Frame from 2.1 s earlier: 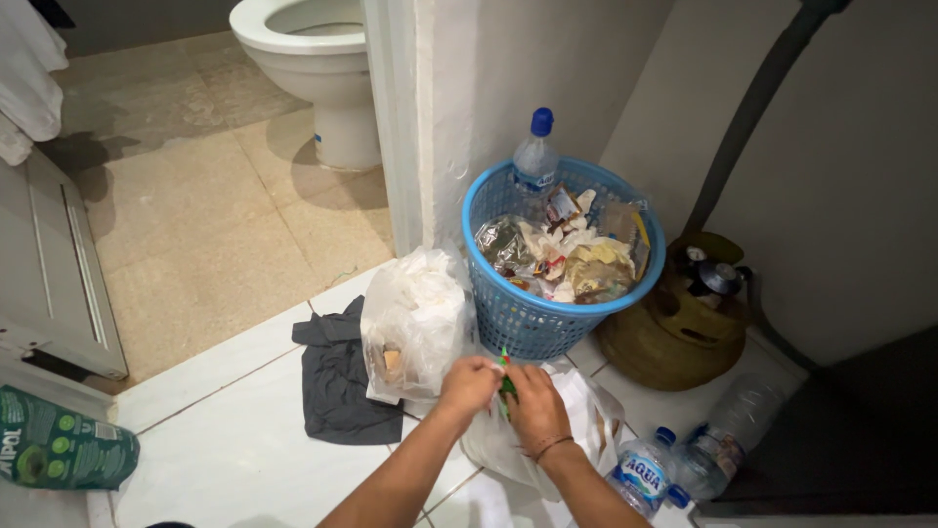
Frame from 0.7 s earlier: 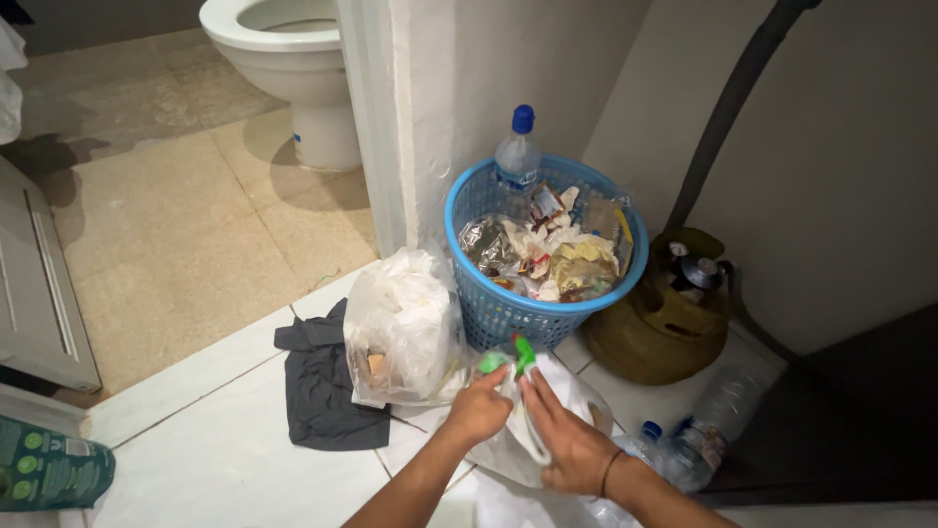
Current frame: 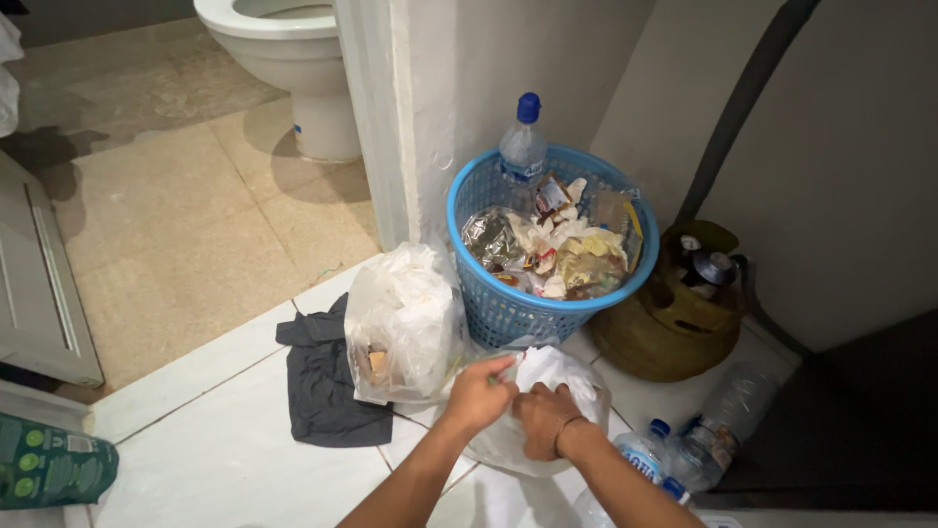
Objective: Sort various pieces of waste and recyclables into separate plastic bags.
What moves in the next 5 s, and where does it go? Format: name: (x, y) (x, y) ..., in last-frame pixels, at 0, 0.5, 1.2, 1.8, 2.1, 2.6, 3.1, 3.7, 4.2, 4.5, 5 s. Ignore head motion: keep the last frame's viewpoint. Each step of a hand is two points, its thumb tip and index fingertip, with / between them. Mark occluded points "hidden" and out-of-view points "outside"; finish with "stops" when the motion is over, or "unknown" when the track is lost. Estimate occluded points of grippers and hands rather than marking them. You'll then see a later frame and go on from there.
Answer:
left hand: (513, 389)/(510, 358) (538, 433)/(537, 392) (545, 392)/(535, 394) (548, 434)/(557, 408) (555, 417)/(573, 380) (552, 431)/(564, 394) (556, 437)/(564, 400) (562, 404)/(570, 348) (507, 370)/(504, 386) (527, 391)/(526, 375) (537, 392)/(534, 384)
right hand: (537, 437)/(521, 420) (545, 436)/(541, 405) (565, 406)/(579, 395) (557, 401)/(565, 394) (615, 377)/(614, 337) (620, 359)/(611, 348) (582, 368)/(575, 357) (612, 374)/(596, 349) (581, 380)/(574, 357) (565, 399)/(564, 376) (521, 420)/(513, 396)

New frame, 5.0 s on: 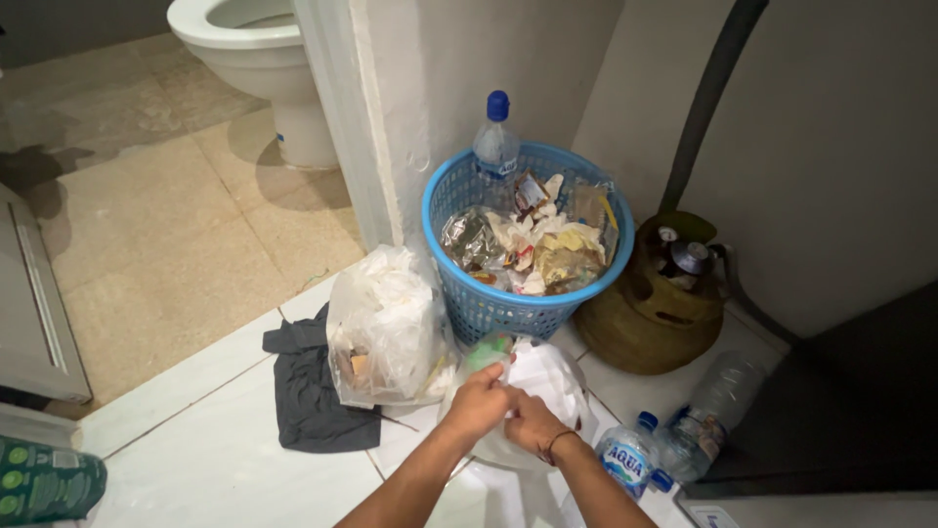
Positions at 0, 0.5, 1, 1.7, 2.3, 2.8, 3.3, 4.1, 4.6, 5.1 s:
bunch of crumpled tissues and printed sachets: (533, 219) (533, 219) (533, 219) (533, 219) (533, 219) (541, 202) (529, 203) (550, 166) (515, 249) (522, 253)
left hand: (517, 395)/(515, 387) (488, 379)/(468, 382) (495, 337)/(484, 314) (503, 307)/(508, 278) (481, 272)/(464, 222) (493, 277)/(469, 241) (492, 273)/(475, 257) (488, 275)/(473, 265) stops
right hand: (508, 423)/(501, 399) (554, 380)/(547, 376) (552, 347)/(543, 351) (566, 279)/(558, 260) (521, 255)/(511, 227) (544, 198)/(554, 168) (517, 210)/(525, 199) (562, 167)/(564, 157) (523, 254)/(517, 213) (526, 251)/(526, 224)

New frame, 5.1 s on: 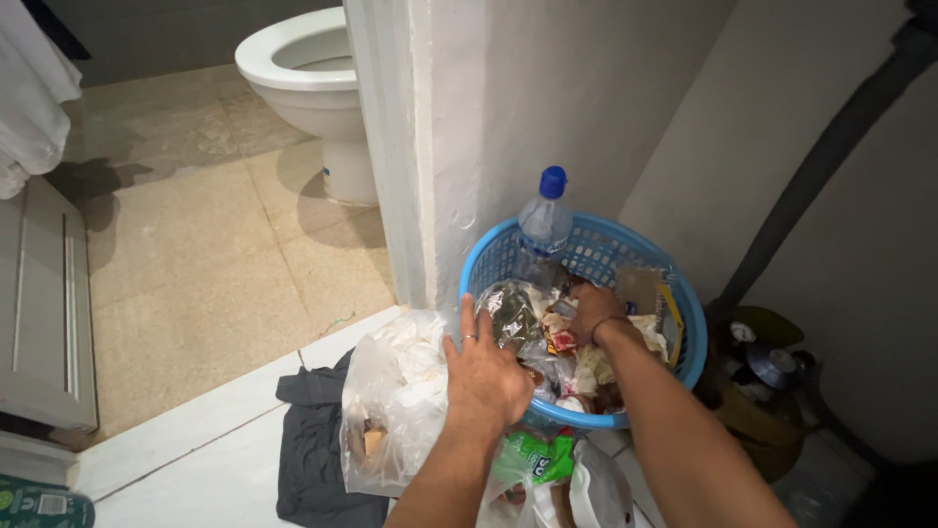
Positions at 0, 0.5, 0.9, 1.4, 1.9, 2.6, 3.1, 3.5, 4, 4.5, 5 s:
translucent white plastic bag with paper waste: (557, 490) (557, 490) (557, 490) (557, 490) (557, 490) (557, 490) (557, 490) (549, 495) (527, 498) (547, 497) (543, 499)
bunch of crumpled tissues and printed sachets: (561, 326) (592, 278) (619, 250) (614, 271) (573, 353) (587, 341) (640, 337) (577, 390) (516, 485) (536, 461) (509, 476)
left hand: (530, 373)/(510, 353) (532, 371)/(511, 353) (534, 372)/(516, 353) (537, 371)/(515, 349) (533, 377)/(514, 346) (524, 368)/(521, 314) (559, 457)/(520, 434) (497, 470)/(485, 469) (471, 456)/(483, 463) (500, 462)/(506, 458) (493, 478)/(501, 455)
right hand: (570, 330)/(571, 299) (604, 286)/(609, 251) (628, 257)/(622, 229) (636, 279)/(630, 236) (604, 395)/(600, 348) (597, 376)/(599, 350) (621, 353)/(637, 325) (557, 415)/(577, 378) (527, 503)/(539, 460) (523, 485)/(511, 455) (508, 506)/(508, 466)

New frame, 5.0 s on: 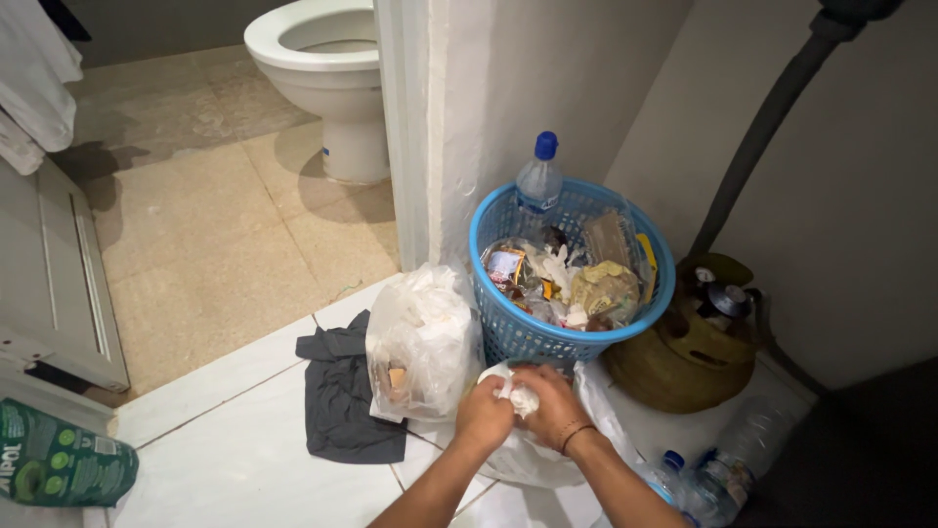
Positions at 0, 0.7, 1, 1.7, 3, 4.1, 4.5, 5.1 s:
translucent white plastic bag with paper waste: (539, 440) (534, 453) (538, 448) (549, 453) (559, 436) (558, 430) (551, 426) (542, 417)
left hand: (501, 401)/(506, 384) (493, 394)/(493, 372) (494, 397)/(498, 375) (495, 396)/(500, 369) (551, 415)/(536, 391) (540, 410)/(551, 396) (535, 411)/(544, 403) (542, 427)/(554, 411)
right hand: (515, 422)/(514, 388) (511, 420)/(504, 398) (496, 410)/(496, 409) (536, 414)/(514, 385) (553, 413)/(575, 403) (541, 468)/(536, 421) (537, 457)/(540, 413) (527, 435)/(524, 407)

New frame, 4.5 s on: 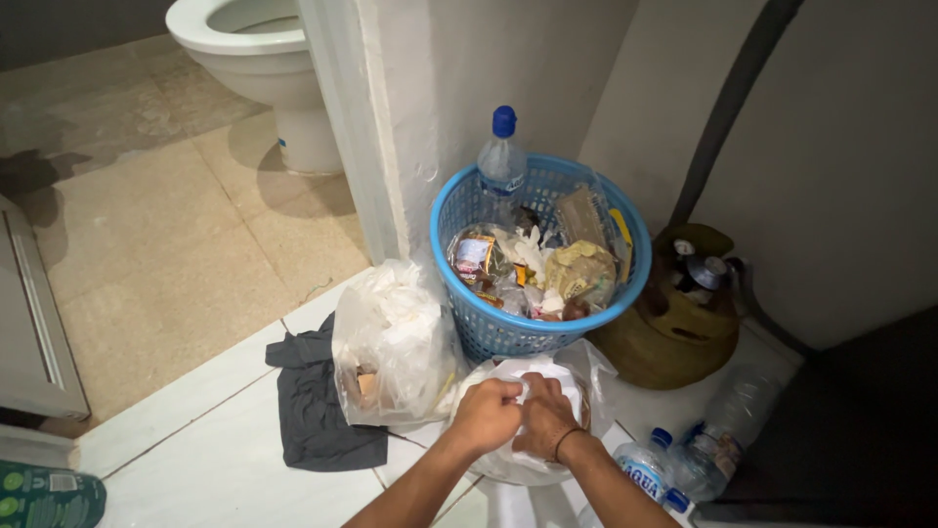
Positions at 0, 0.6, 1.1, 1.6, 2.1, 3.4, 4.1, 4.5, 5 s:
translucent white plastic bag with paper waste: (533, 414) (525, 404) (543, 414) (531, 417) (529, 408) (583, 419) (577, 402) (575, 414) (563, 410)
left hand: (511, 405)/(521, 395) (520, 420)/(532, 401) (531, 445)/(540, 427) (561, 455)/(568, 414) (580, 444)/(570, 388) (549, 384)/(551, 384) (532, 398)/(524, 379) (552, 405)/(527, 385) (541, 355)/(523, 361)
right hand: (519, 449)/(521, 402) (510, 425)/(506, 396) (581, 436)/(569, 415) (597, 401)/(603, 403) (582, 393)/(577, 403) (628, 380)/(641, 380) (568, 414)/(550, 379) (592, 409)/(588, 411) (597, 365)/(594, 371)

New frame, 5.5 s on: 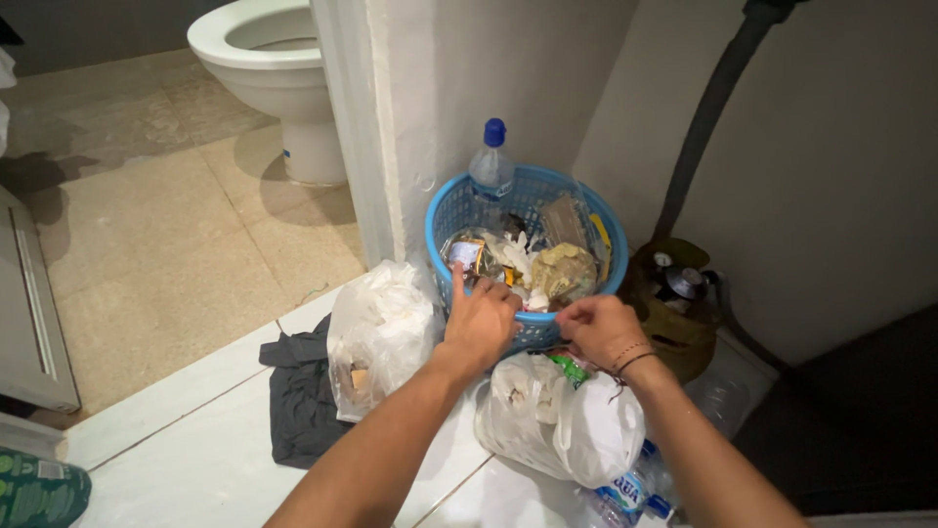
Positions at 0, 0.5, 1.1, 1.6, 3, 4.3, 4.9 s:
clear and pink plastic wrapper with tissue scraps: (533, 290) (533, 290) (518, 283) (507, 259) (512, 269) (516, 274) (544, 271)
left hand: (516, 329)/(516, 304) (521, 294)/(507, 278) (511, 301)/(497, 296) (515, 303)/(498, 300) (513, 311)/(501, 304) stops
right hand: (561, 323)/(562, 325) (591, 246)/(596, 248) (511, 278)/(514, 252) (514, 275)/(519, 257) (535, 322)/(515, 287) (526, 313)/(519, 298) (547, 258)/(552, 244)

